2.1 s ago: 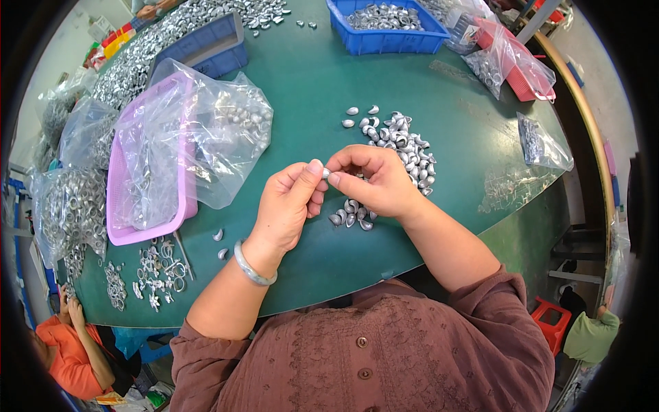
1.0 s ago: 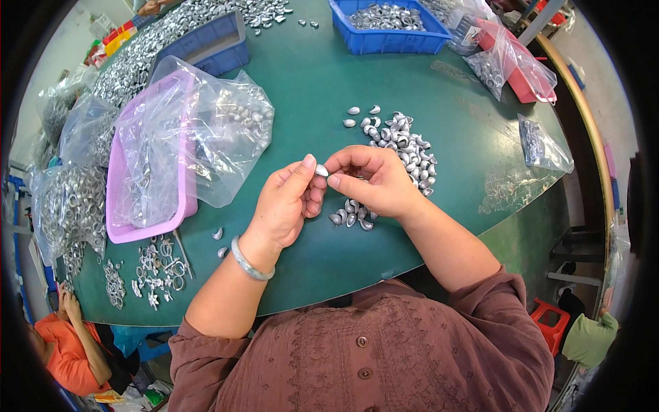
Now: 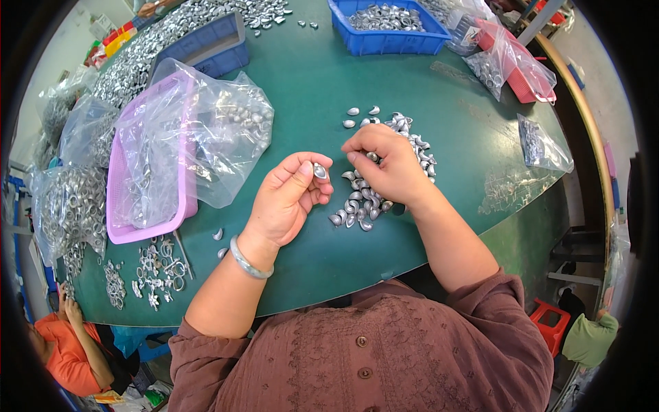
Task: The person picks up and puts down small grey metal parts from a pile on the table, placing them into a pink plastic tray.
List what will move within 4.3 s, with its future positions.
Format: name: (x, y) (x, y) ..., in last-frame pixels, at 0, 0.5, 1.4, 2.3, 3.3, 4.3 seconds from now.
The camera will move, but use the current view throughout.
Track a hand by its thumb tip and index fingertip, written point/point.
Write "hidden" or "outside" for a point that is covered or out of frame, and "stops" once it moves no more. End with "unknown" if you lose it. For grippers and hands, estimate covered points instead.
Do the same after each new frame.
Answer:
small grey teardrop metal part: (320, 171) (306, 182) hidden hidden hidden hidden
small grey teardrop metal part: hidden (339, 173) (332, 172) (332, 175) (331, 173) (324, 174)
left hand: (308, 163)/(325, 162) (304, 158)/(320, 161) (320, 171)/(326, 173) (318, 168)/(326, 177) (311, 165)/(326, 172) (318, 170)/(324, 165)
right hand: (353, 160)/(349, 152) (345, 177)/(346, 169) (339, 179)/(337, 163) (338, 182)/(337, 170) (338, 180)/(335, 166) (357, 154)/(356, 147)

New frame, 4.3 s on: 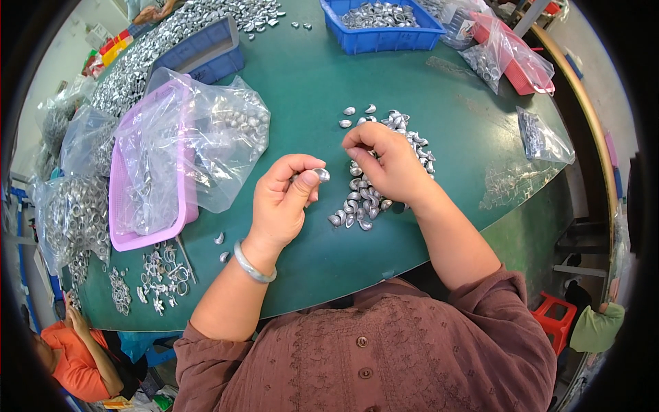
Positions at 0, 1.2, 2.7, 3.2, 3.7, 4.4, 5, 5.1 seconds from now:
left hand: (314, 172)/(321, 166) (325, 176)/(329, 177) (322, 174)/(328, 172) (329, 180)/(331, 168) (322, 175)/(327, 156) (305, 165)/(315, 163) (317, 170)/(327, 184) (315, 168)/(326, 183)
right hand: (354, 154)/(352, 147) (347, 175)/(342, 167) (340, 176)/(334, 165) (341, 176)/(336, 168) (343, 172)/(338, 156) (354, 174)/(345, 170) (342, 181)/(329, 173) (342, 181)/(328, 171)

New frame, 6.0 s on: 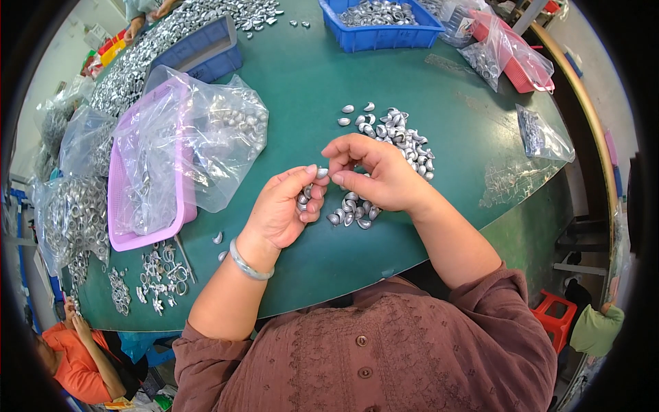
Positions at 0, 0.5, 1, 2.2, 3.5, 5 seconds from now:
left hand: (311, 166)/(321, 179) (306, 166)/(318, 177) (315, 172)/(325, 168) (335, 186)/(328, 177) (328, 184)/(321, 173) (303, 160)/(315, 176)
right hand: (338, 176)/(329, 157) (338, 176)/(333, 171) (338, 177)/(336, 167) (340, 173)/(336, 170) (342, 178)/(334, 159) (353, 164)/(347, 151)

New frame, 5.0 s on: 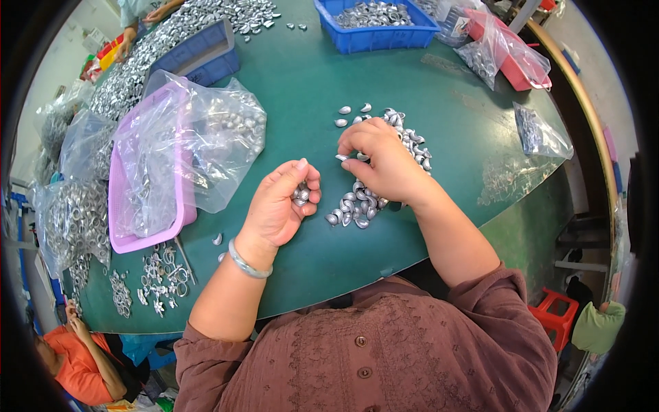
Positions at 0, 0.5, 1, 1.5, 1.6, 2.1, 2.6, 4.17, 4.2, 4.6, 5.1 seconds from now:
small grey teardrop metal part: (341, 158) (334, 165) (327, 167) (325, 167) (325, 167) (327, 167) (324, 171) hidden hidden hidden hidden
left hand: (300, 162)/(312, 177) (319, 174)/(332, 180) (313, 171)/(326, 180) (316, 171)/(319, 178) (317, 171)/(321, 175) (324, 178)/(323, 169) (327, 181)/(321, 169) (295, 165)/(309, 169) (297, 165)/(310, 170) (321, 175)/(325, 179) (322, 176)/(326, 175)
right hand: (350, 165)/(344, 152) (344, 164)/(331, 154) (339, 169)/(326, 159) (337, 173)/(325, 162) (338, 171)/(326, 159) (339, 168)/(328, 143) (339, 174)/(327, 142) (365, 164)/(363, 156) (364, 164)/(362, 157) (340, 175)/(333, 164) (335, 180)/(334, 167)

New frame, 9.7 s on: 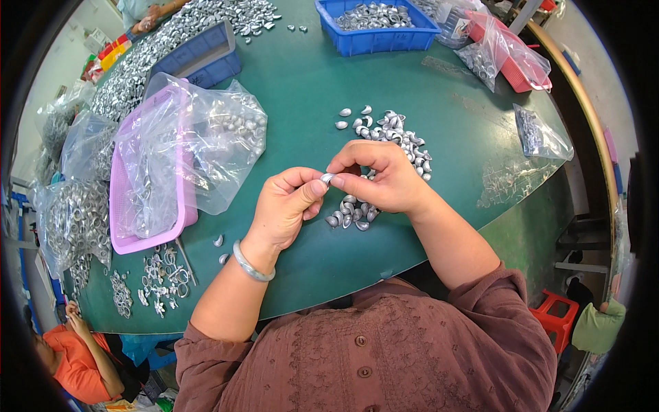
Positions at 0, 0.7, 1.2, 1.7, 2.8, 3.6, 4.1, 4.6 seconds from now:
small grey teardrop metal part: hidden hidden hidden hidden (331, 216) (326, 242) (332, 246) (322, 243)
left hand: (320, 179)/(324, 181) (319, 178)/(325, 183) (316, 174)/(330, 186) (308, 169)/(323, 177) (274, 177)/(273, 160) (312, 229)/(325, 243) (318, 233)/(330, 246) (307, 232)/(324, 248)
right hand: (338, 181)/(336, 174) (337, 181)/(337, 177) (340, 174)/(337, 176) (340, 167)/(338, 165) (341, 223)/(340, 211) (334, 251)/(333, 241) (339, 247)/(340, 241) (340, 249)/(338, 245)

